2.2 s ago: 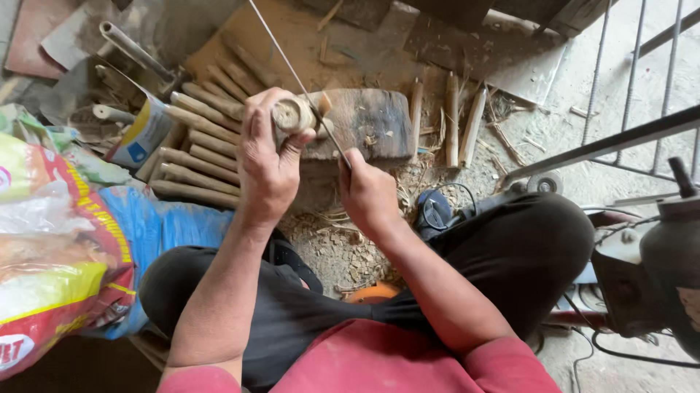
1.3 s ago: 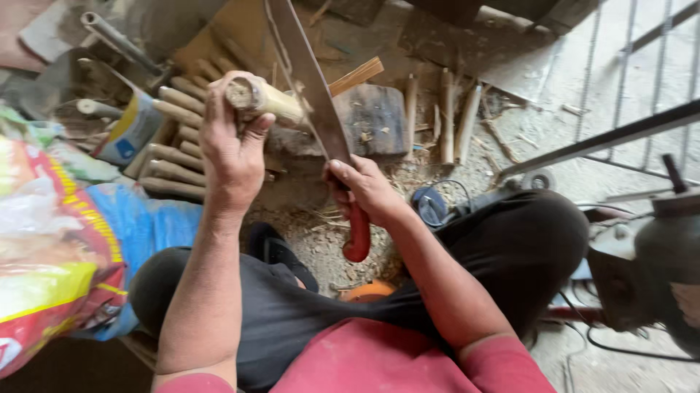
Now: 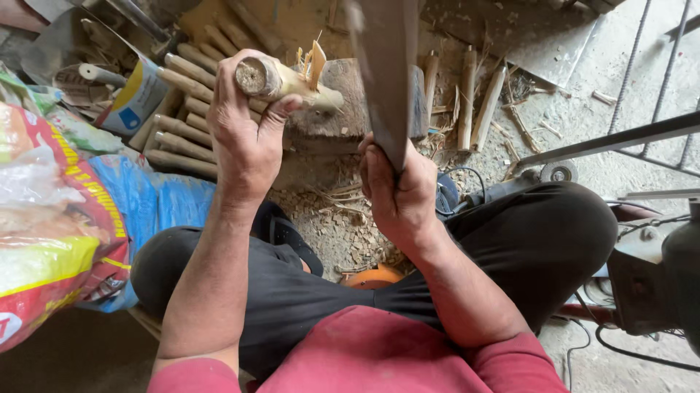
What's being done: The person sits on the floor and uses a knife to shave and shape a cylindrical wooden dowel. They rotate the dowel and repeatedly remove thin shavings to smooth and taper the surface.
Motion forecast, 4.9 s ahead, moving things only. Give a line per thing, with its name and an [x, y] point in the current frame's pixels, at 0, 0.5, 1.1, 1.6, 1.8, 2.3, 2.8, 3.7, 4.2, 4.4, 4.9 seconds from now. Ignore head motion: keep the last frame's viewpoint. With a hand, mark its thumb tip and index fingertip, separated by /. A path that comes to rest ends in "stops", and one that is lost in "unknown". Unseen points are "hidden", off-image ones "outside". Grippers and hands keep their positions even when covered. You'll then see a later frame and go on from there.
pale wooden dowel with metal ferrule: [291, 86] [294, 82] [292, 95] [297, 93] [297, 115] [263, 74] [261, 61] [274, 86] [266, 79] [264, 65] [258, 85]
large knife with red handle: [387, 87] [353, 91] [324, 93] [327, 94] [312, 105] [325, 135] [344, 95] [357, 90] [322, 98] [327, 89] [333, 100]
left hand: [301, 97]/[260, 68] [309, 99]/[268, 67] [319, 101]/[275, 65] [306, 122]/[279, 69] [241, 64]/[290, 91] [253, 64]/[263, 55] [259, 52]/[238, 17] [262, 63]/[235, 55] [264, 60]/[234, 50] [259, 55]/[224, 41] [260, 65]/[215, 40]
right hand: [374, 152]/[365, 156] [354, 146]/[351, 145] [342, 150]/[337, 154] [342, 150]/[349, 155] [346, 165]/[354, 166] [356, 184]/[358, 191] [364, 170]/[358, 164] [353, 161]/[351, 168] [341, 158]/[341, 163] [351, 155]/[351, 163] [352, 158]/[351, 164]

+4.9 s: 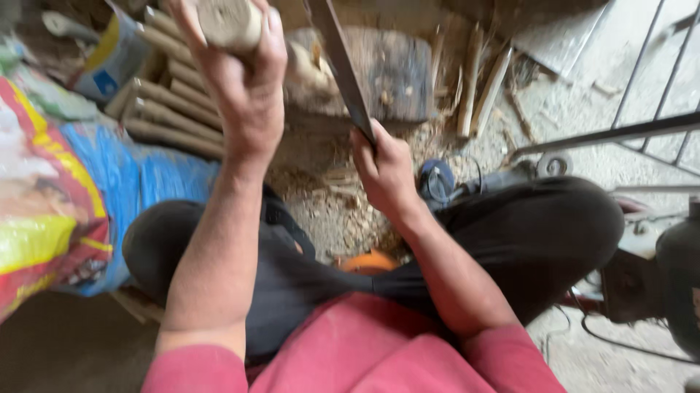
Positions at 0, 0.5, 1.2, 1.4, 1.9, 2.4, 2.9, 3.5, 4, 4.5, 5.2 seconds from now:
pale wooden dowel with metal ferrule: [273, 50] [281, 57] [286, 57] [282, 65] [274, 52] [283, 59] [290, 68] [295, 57] [302, 68] [311, 71] [301, 121]
large knife with red handle: [343, 74] [343, 82] [377, 73] [342, 84] [346, 74] [318, 76] [347, 81] [363, 72] [374, 80] [342, 85] [359, 78]
left hand: [277, 28]/outside [281, 23]/[236, 0] [274, 25]/[230, 2] [273, 18]/outside [254, 23]/outside [259, 15]/[222, 2] [272, 17]/[237, 5] [269, 23]/[231, 6] [289, 23]/[245, 5] [264, 72]/[282, 13] [277, 64]/[302, 70]
right hand: [359, 139]/[358, 145] [361, 141]/[362, 146] [368, 131]/[366, 136] [358, 137]/[354, 139] [359, 134]/[359, 144] [343, 138]/[352, 144] [357, 133]/[352, 131] [372, 137]/[369, 137] [377, 140]/[375, 143] [356, 134]/[363, 140] [370, 157]/[365, 167]

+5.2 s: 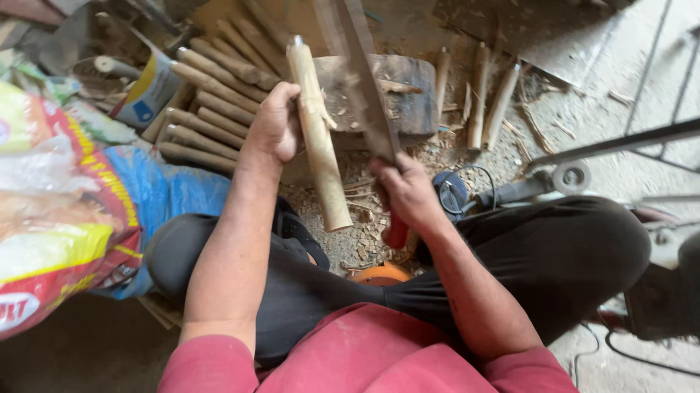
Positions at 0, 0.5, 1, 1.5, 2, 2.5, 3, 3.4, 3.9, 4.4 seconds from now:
pale wooden dowel with metal ferrule: [317, 136] [307, 66] [319, 76] [343, 93] [348, 95] [349, 97] [341, 109] [305, 95] [333, 101] [337, 76]
large knife with red handle: [369, 96] [421, 119] [389, 82] [370, 80] [371, 82] [363, 77] [349, 88] [338, 91] [345, 84] [374, 70]
left hand: [296, 87]/[318, 92] [285, 63]/[297, 30] [324, 90]/[306, 32] [362, 117]/[341, 73] [364, 117]/[343, 73] [357, 111]/[344, 72] [346, 122]/[341, 78] [303, 118]/[292, 75] [337, 114]/[323, 79] [360, 95]/[329, 40]
right hand: [380, 168]/[376, 177] [408, 158]/[403, 167] [389, 155]/[380, 162] [380, 156]/[377, 160] [383, 158]/[383, 160] [386, 160]/[386, 155] [378, 153]/[385, 158] [363, 156]/[361, 164] [376, 158]/[380, 157] [376, 144]/[372, 155]

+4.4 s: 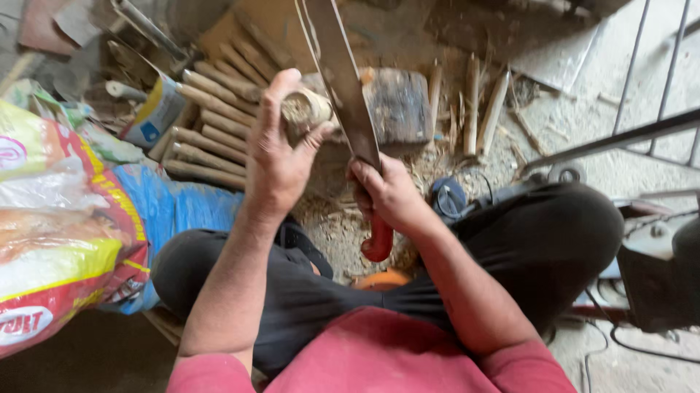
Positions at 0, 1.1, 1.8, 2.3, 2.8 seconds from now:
pale wooden dowel with metal ferrule: [310, 109] [319, 127] [302, 121] [299, 126] [311, 128]
large knife with red handle: [349, 100] [378, 110] [342, 116] [325, 119] [361, 121]
left hand: [333, 125]/[298, 79] [322, 140]/[297, 105] [325, 125]/[291, 86] [309, 132]/[282, 99] [316, 139]/[285, 108]
right hand: [355, 168]/[353, 178] [382, 187]/[375, 186] [350, 179]/[348, 188] [351, 179]/[351, 185] [367, 183]/[360, 185]

